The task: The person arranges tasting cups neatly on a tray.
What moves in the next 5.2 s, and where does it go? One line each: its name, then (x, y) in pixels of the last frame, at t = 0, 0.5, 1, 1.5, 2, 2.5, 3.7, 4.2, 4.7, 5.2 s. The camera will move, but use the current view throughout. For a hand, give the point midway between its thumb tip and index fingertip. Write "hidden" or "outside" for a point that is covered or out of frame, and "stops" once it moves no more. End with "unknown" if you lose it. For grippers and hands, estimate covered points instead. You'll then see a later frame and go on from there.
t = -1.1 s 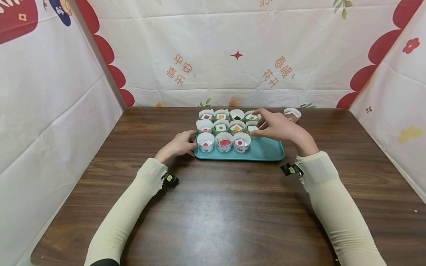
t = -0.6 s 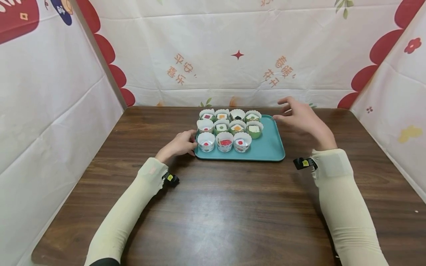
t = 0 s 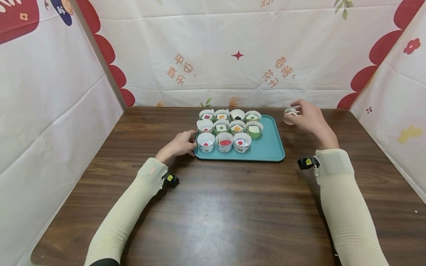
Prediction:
brown paper tasting cup with red-topped white food: (290, 116) (291, 116) (291, 116) (291, 116) (292, 119) (294, 126) (294, 124) (291, 120) (280, 122) (273, 126)
right hand: (294, 110) (301, 112) (301, 117) (299, 121) (300, 125) (301, 132) (302, 120) (295, 112) (283, 118) (275, 125)

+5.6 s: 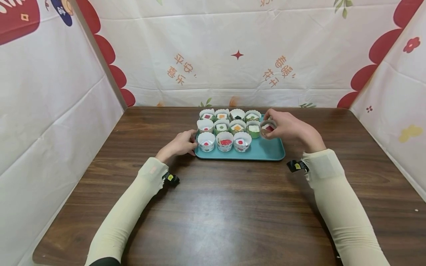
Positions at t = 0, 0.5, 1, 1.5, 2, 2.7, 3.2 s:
brown paper tasting cup with red-topped white food: (268, 129) (262, 134) (260, 138) stops
right hand: (271, 129) (266, 133) (261, 134) (260, 135) (259, 135) (263, 133) (264, 133)

